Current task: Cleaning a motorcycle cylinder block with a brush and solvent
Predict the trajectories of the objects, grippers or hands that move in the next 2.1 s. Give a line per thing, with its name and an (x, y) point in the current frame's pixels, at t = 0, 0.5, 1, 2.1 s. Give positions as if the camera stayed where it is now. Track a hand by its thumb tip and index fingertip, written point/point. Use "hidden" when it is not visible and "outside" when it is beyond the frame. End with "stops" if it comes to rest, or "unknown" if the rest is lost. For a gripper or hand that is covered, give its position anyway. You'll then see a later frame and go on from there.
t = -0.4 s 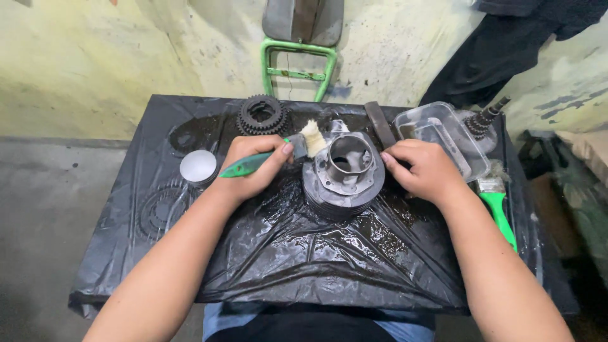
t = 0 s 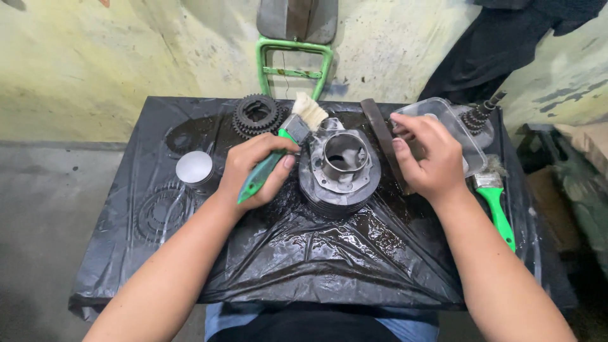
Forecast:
green-handled paintbrush with pale bristles: (283, 145) (328, 179) (400, 199) (430, 145)
left hand: (292, 157)/(301, 150) (333, 203)/(337, 189) (350, 260)/(356, 242) (285, 152)/(297, 144)
right hand: (394, 139)/(392, 117) (351, 185)/(348, 178) (380, 181)/(377, 167) (421, 133)/(414, 142)

